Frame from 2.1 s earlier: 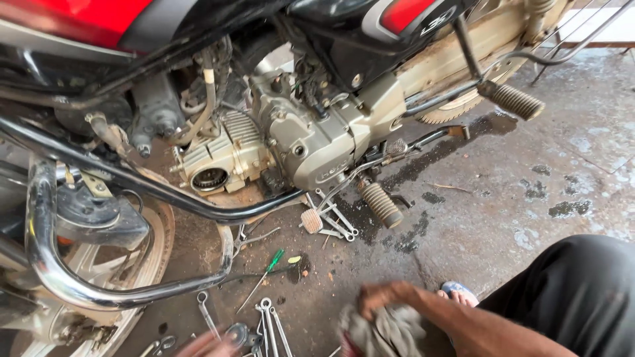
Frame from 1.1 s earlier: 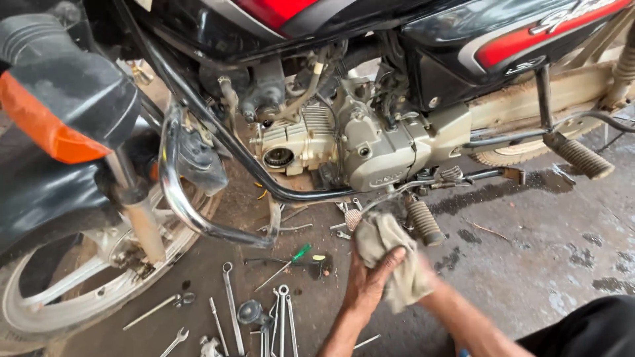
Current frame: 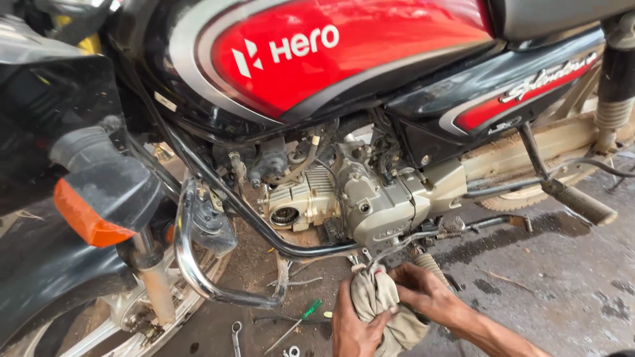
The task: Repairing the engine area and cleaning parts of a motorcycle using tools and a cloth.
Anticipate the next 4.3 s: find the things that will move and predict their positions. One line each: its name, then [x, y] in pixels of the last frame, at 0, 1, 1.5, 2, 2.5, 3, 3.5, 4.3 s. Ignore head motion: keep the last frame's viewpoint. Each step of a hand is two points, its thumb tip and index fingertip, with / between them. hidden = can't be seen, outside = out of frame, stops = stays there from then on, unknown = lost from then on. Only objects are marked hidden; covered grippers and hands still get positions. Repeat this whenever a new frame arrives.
grey-beige cloth rag: [385, 309] [367, 340] [359, 335] [350, 330] outside outside hidden hidden
long black-handled screwdriver: outside outside outside outside outside outside [418, 307] [415, 220]
left hand: [398, 312]/[363, 272] [310, 203]/[312, 200] [294, 172]/[295, 171] [323, 168]/[312, 158] [316, 351]/[315, 353] outside [365, 346]/[368, 342] [374, 193]/[382, 187]
right hand: [393, 295]/[385, 287] outside/[387, 354] unknown

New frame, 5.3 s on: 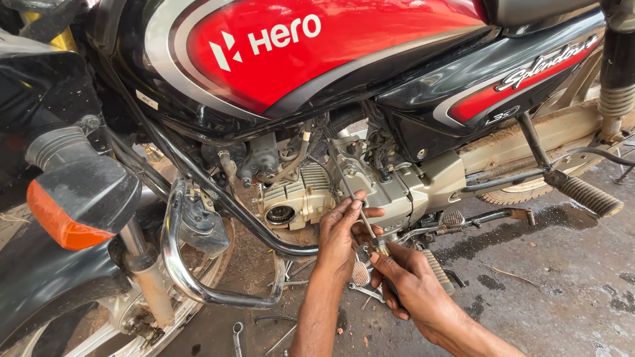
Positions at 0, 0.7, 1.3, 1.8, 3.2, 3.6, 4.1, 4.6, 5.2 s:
long black-handled screwdriver: [375, 238] [370, 237] [372, 238] [367, 234] [337, 255] [334, 254] [334, 247] [327, 247] [324, 246]
left hand: [356, 202]/[365, 193] [360, 215]/[382, 216] [364, 206]/[374, 216] [361, 215]/[377, 230] [357, 216]/[381, 218] [355, 217]/[378, 219] [356, 221]/[379, 220] [342, 227]/[368, 224] [353, 222]/[369, 229]
right hand: [374, 255]/[368, 260] [372, 259]/[377, 228] [371, 233]/[363, 236] [371, 232]/[368, 244] [374, 252]/[367, 239] [373, 258]/[377, 248] [375, 257]/[377, 246] [375, 249]/[378, 258] [384, 237]/[371, 250]

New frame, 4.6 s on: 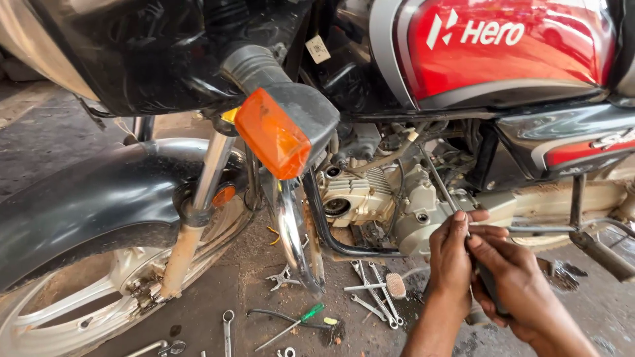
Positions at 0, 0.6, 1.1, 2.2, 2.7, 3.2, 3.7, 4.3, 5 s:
long black-handled screwdriver: [461, 223] [470, 218] [493, 218] [472, 237] [472, 244] [487, 241] [487, 245] [482, 239] [477, 244]
left hand: [458, 212]/[483, 215] [470, 210]/[483, 220] [485, 211]/[502, 215] [473, 215]/[475, 218] [471, 218]/[466, 215] [480, 216]/[479, 213] [481, 220]/[480, 220] [476, 217]/[476, 215] [479, 222]/[477, 221]
right hand: [478, 241]/[467, 252] [501, 229]/[484, 239] [526, 233]/[513, 237] [489, 265]/[470, 270] [484, 271]/[472, 252] [502, 266]/[492, 245] [501, 265]/[487, 256] [498, 260]/[489, 248] [485, 270]/[479, 257]

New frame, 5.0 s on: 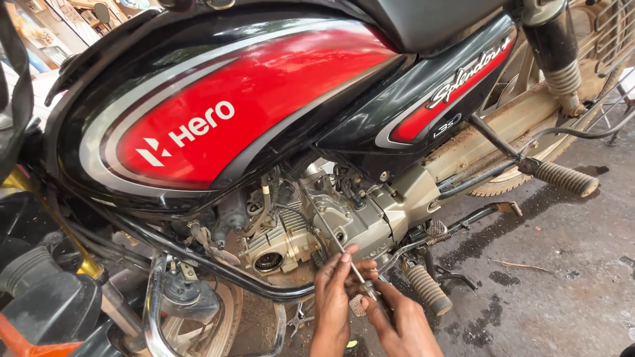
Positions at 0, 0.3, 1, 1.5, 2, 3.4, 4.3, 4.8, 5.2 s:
long black-handled screwdriver: [358, 275] [366, 269] [369, 260] [374, 269] [396, 254] [468, 240] [468, 233] [453, 258] [466, 238]
left hand: [345, 256]/[357, 247] [341, 256]/[356, 249] [339, 285]/[352, 274] [337, 303]/[349, 294] [336, 303]/[346, 298] [359, 294]/[367, 287] [363, 290]/[371, 286] [369, 295]/[375, 289] [370, 300]/[377, 295]
right hand: [366, 302]/[375, 281] [371, 291]/[381, 274] [386, 280]/[387, 274] [396, 284]/[392, 283] [416, 267]/[415, 268] [488, 262]/[498, 244] [486, 254]/[496, 240] [459, 284]/[467, 254] [494, 242]/[470, 258]

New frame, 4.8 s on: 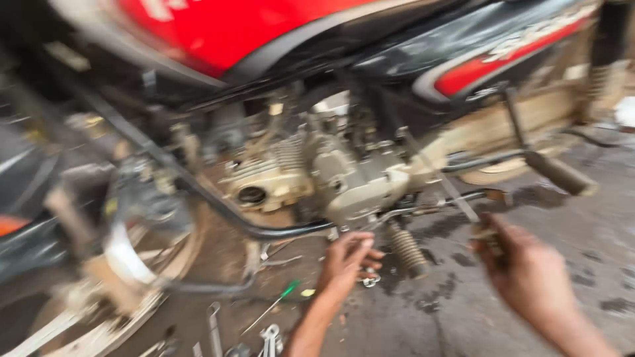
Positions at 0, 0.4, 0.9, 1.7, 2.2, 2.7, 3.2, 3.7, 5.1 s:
long black-handled screwdriver: [470, 215] [478, 202] [468, 199] [382, 273] [363, 253] [366, 248] [370, 256] [371, 260] [374, 252]
left hand: [366, 241]/[370, 236] [367, 245]/[373, 242] [368, 247]/[374, 244] [309, 241]/[320, 237] [75, 272]/[99, 263] [157, 212]/[144, 206] [170, 203]/[149, 203] [173, 202]/[151, 201] [144, 228]/[146, 219]
right hand: [472, 241]/[486, 214] [507, 208]/[476, 220] [491, 210]/[465, 221] [397, 297]/[394, 278] [378, 275]/[380, 253] [378, 268]/[380, 250] [383, 275]/[386, 254] [385, 278]/[387, 256] [385, 272]/[390, 252]

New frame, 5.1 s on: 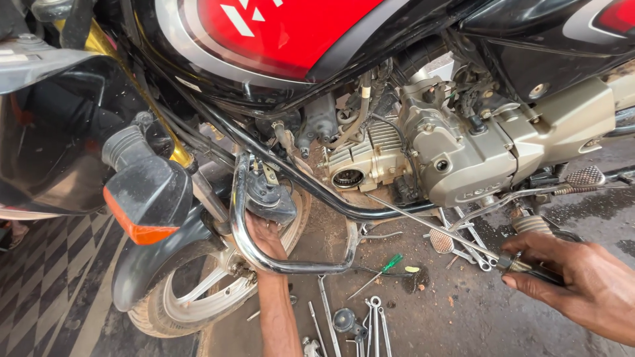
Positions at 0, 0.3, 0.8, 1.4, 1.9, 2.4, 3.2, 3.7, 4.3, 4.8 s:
long black-handled screwdriver: [486, 253] [487, 254] [487, 257] [484, 260] [485, 258] [486, 259] [491, 254] [483, 267] [491, 268] [499, 255]
left hand: [248, 214]/[249, 205] [248, 213]/[250, 200] [252, 209]/[252, 196] [246, 206]/[249, 191] [252, 209]/[239, 200] [264, 208]/[254, 197] [270, 210]/[249, 201] [267, 210]/[261, 211] [266, 211]/[246, 207] unknown

